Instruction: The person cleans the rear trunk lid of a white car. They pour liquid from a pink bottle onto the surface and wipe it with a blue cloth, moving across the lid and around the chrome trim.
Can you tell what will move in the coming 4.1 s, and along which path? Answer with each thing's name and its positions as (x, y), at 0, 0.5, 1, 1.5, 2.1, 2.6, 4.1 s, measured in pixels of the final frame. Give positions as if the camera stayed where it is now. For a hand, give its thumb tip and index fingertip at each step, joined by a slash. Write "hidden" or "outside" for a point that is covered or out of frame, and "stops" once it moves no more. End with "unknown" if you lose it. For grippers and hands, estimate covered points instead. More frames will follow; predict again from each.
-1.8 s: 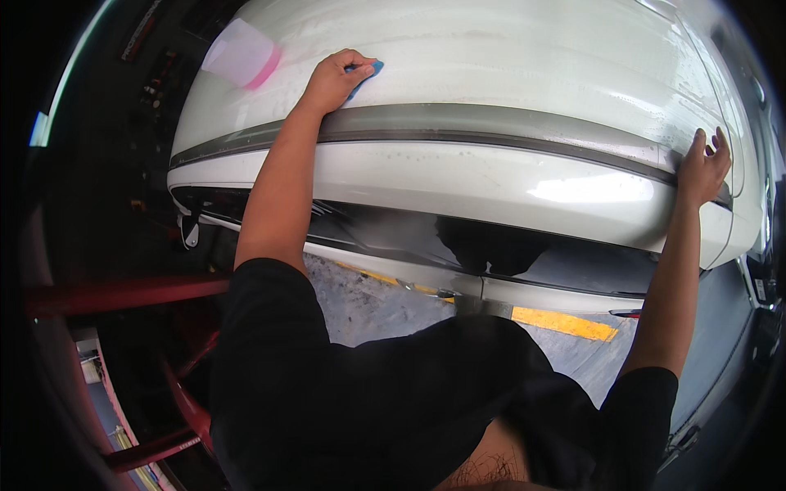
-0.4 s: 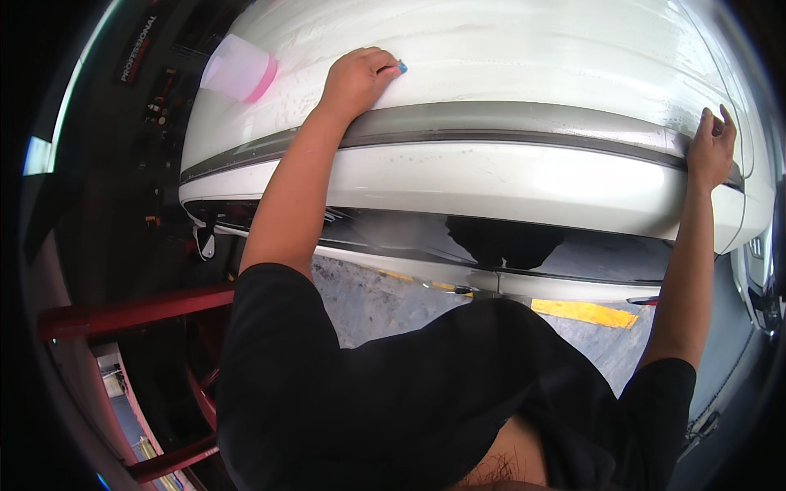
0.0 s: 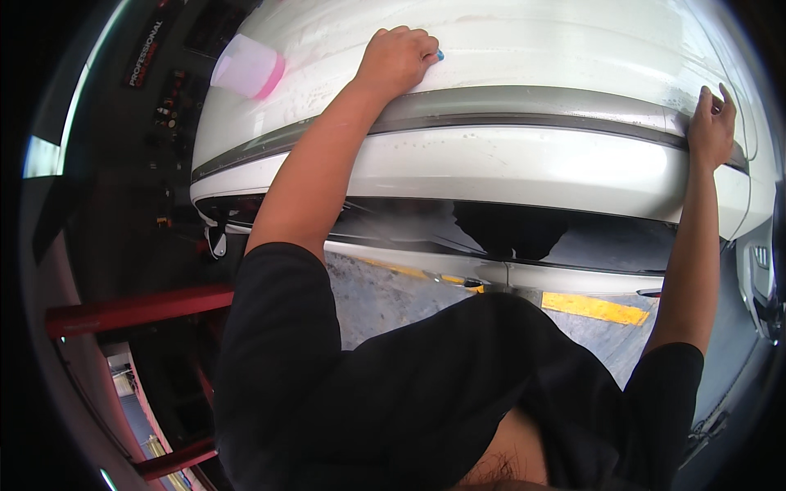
small blue cleaning pad: (438, 55) (568, 64) (355, 95) (382, 90) (415, 86) (330, 102) (564, 66)
left hand: (435, 57)/(425, 56) (562, 63)/(556, 61) (350, 101)/(347, 100) (563, 89)/(570, 94) (406, 84)/(401, 82) (339, 98)/(335, 93) (364, 132)/(330, 114)
right hand: (704, 87)/(719, 86) (697, 81)/(712, 80) (701, 90)/(716, 88) (703, 94)/(718, 89) (703, 92)/(718, 87) (699, 87)/(713, 82) (562, 73)/(605, 72)

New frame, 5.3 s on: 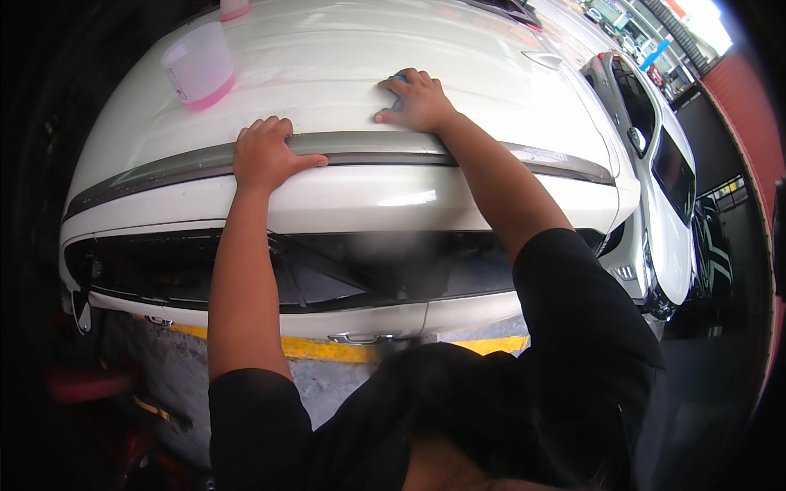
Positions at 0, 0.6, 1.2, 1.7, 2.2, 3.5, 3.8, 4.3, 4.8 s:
small blue cleaning pad: (400, 88) (460, 75) (392, 65) (429, 56) (449, 63) (484, 65) hidden hidden hidden
left hand: (324, 165)/(286, 142) (320, 168)/(280, 144) (291, 140)/(267, 134) (288, 130)/(271, 105) (284, 128)/(267, 128) (246, 148)/(237, 146) (240, 153)/(232, 150) (254, 136)/(239, 141) (244, 140)/(229, 148)
right hand: (379, 120)/(384, 84) (459, 64)/(475, 71) (395, 57)/(402, 52) (421, 47)/(427, 46) (444, 55)/(449, 56) (487, 61)/(489, 61) (578, 100)/(580, 100) (298, 58)/(297, 54) (540, 92)/(541, 89)

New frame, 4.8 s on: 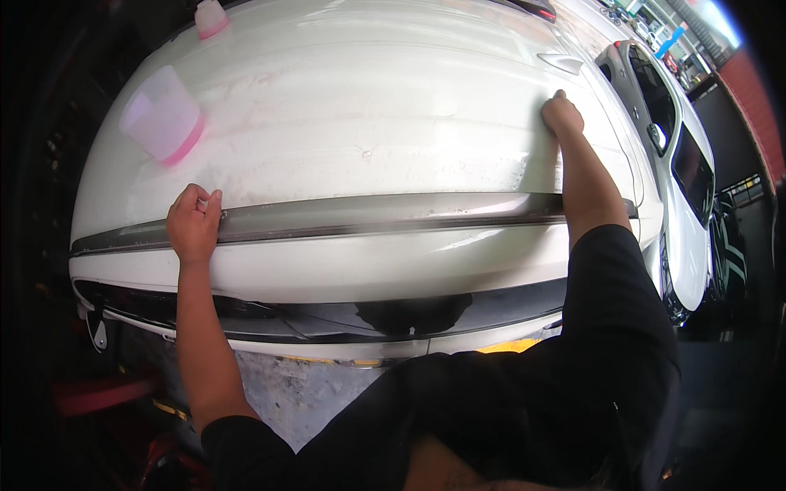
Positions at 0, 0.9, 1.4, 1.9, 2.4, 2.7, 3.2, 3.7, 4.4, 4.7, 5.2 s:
small blue cleaning pad: hidden hidden hidden (543, 117) (452, 75) (453, 71) (420, 54) (251, 91) (410, 111) (559, 139) (553, 152)
left hand: (217, 194)/(203, 204) (220, 189)/(205, 200) (216, 181)/(202, 194) (210, 190)/(200, 203) (208, 194)/(198, 208) (206, 195)/(199, 209) (204, 194)/(195, 208) (213, 187)/(204, 199) (213, 186)/(206, 196) (206, 181)/(199, 189) (328, 164)/(304, 174)
right hand: (555, 102)/(556, 97) (555, 107)/(556, 103) (242, 111)/(242, 108) (541, 114)/(545, 114) (456, 77)/(458, 79) (447, 76)/(451, 77) (423, 51)/(428, 49) (256, 86)/(256, 86) (418, 108)/(421, 109) (564, 144)/(563, 139) (562, 163)/(558, 156)

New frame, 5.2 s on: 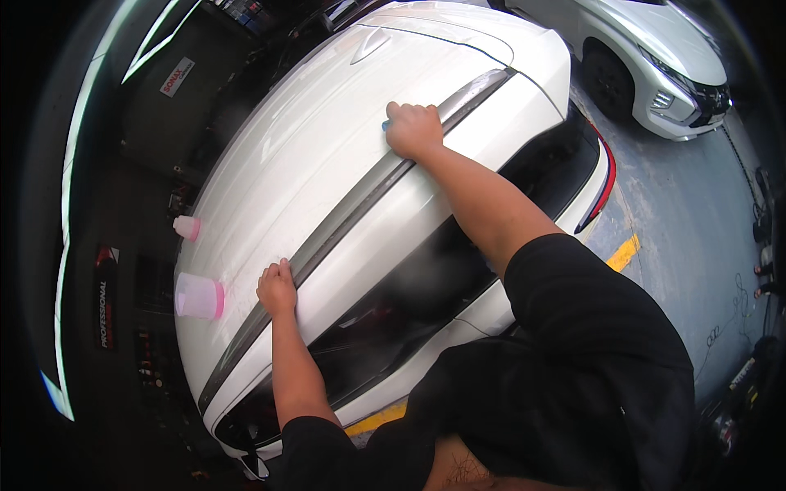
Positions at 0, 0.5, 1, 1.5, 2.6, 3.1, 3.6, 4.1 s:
small blue cleaning pad: (387, 125) (375, 131) (472, 83) (417, 120) hidden (352, 179) (271, 295) hidden
left hand: (284, 261)/(282, 275) (348, 222)/(321, 225) (354, 223)/(324, 229) (354, 218)/(325, 221) (234, 315)/(236, 317) (233, 316)/(235, 319) (232, 318)/(234, 321) (255, 290)/(255, 297)
right hand: (398, 124)/(396, 121) (387, 134)/(382, 127) (477, 79)/(479, 77) (420, 115)/(422, 117) (254, 317)/(256, 310) (351, 178)/(357, 174) (276, 299)/(276, 290) (481, 70)/(483, 71)

